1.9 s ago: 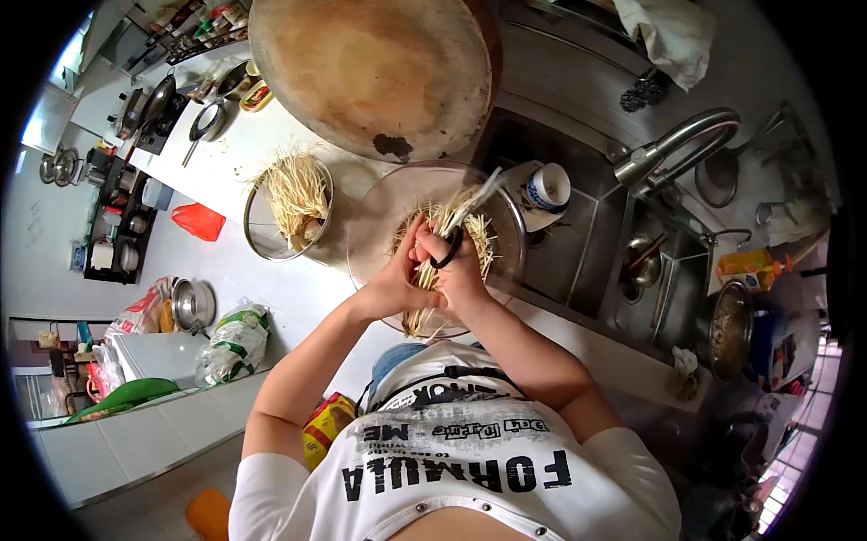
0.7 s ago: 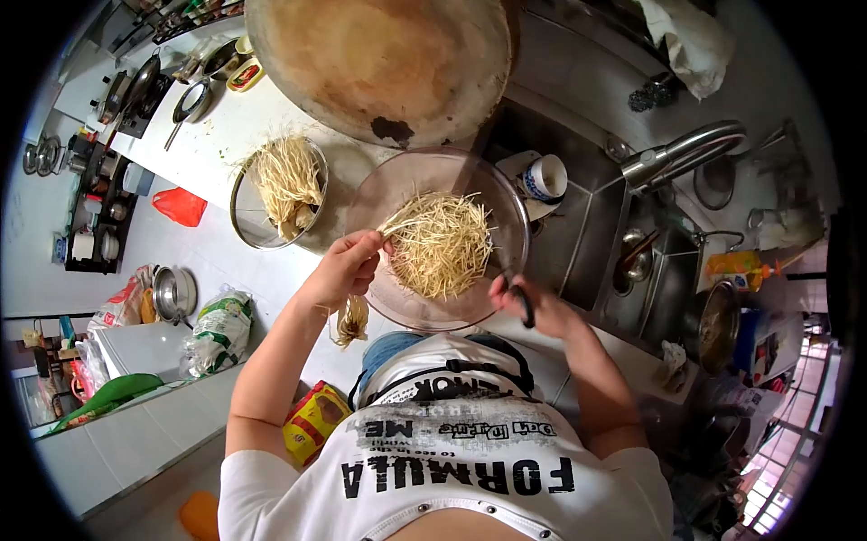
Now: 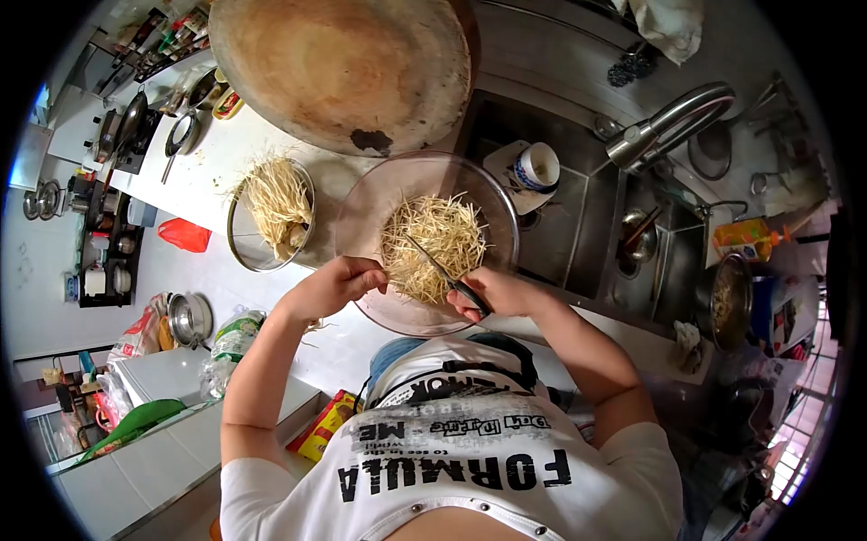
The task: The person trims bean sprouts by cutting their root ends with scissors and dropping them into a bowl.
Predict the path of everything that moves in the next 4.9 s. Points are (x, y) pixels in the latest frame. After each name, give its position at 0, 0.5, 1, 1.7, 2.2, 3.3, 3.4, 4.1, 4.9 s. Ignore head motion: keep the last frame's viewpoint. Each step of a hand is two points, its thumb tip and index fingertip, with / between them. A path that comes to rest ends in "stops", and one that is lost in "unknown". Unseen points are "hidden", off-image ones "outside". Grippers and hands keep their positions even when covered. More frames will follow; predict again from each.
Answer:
black-handled scissors: (450, 279) (441, 303) (436, 287) (431, 224) (443, 187) (444, 286) (440, 283) (437, 227) (470, 253)
bunch of long pale sprouts: (373, 277) (377, 257) (375, 272) (399, 262) (400, 278) (393, 305) (392, 301) (417, 277) (374, 242)
left hand: (386, 278)/(382, 293) (386, 244)/(395, 265) (408, 257)/(408, 275) (366, 262)/(408, 222) (357, 259)/(426, 262) (405, 276)/(418, 291) (404, 274)/(415, 289) (427, 299)/(428, 235) (373, 247)/(388, 244)
right hand: (452, 301)/(456, 310) (437, 320)/(446, 327) (431, 302)/(444, 314) (410, 257)/(415, 252) (420, 223)/(422, 216) (439, 311)/(453, 304) (439, 307)/(455, 305) (420, 255)/(423, 251) (459, 275)/(459, 268)

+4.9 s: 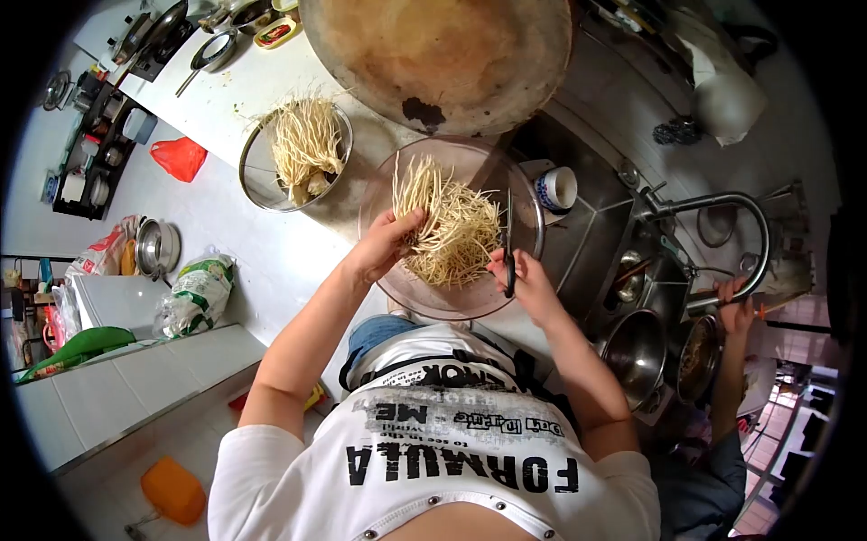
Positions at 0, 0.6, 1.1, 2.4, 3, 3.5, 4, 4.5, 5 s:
black-handled scissors: (509, 248) (471, 281) (480, 260) (488, 283) (471, 290) (477, 296) (482, 280) (484, 283) (493, 276)
bunch of long pale sprouts: (420, 210) (416, 211) (413, 205) (421, 203) (425, 208) (423, 212) (446, 237) (439, 232) (451, 242)
left hand: (420, 213)/(432, 216) (419, 228)/(421, 210) (416, 227)/(422, 207) (431, 227)/(431, 211) (437, 239)/(440, 219) (434, 239)/(434, 221) (440, 277)/(450, 256) (433, 263)/(443, 237) (439, 277)/(452, 254)
right hand: (495, 265)/(493, 259) (466, 301)/(459, 296) (475, 283)/(475, 285) (480, 302)/(478, 312) (463, 311)/(467, 313) (473, 311)/(469, 317) (483, 297)/(475, 314) (480, 302)/(481, 312) (489, 290)/(490, 300)

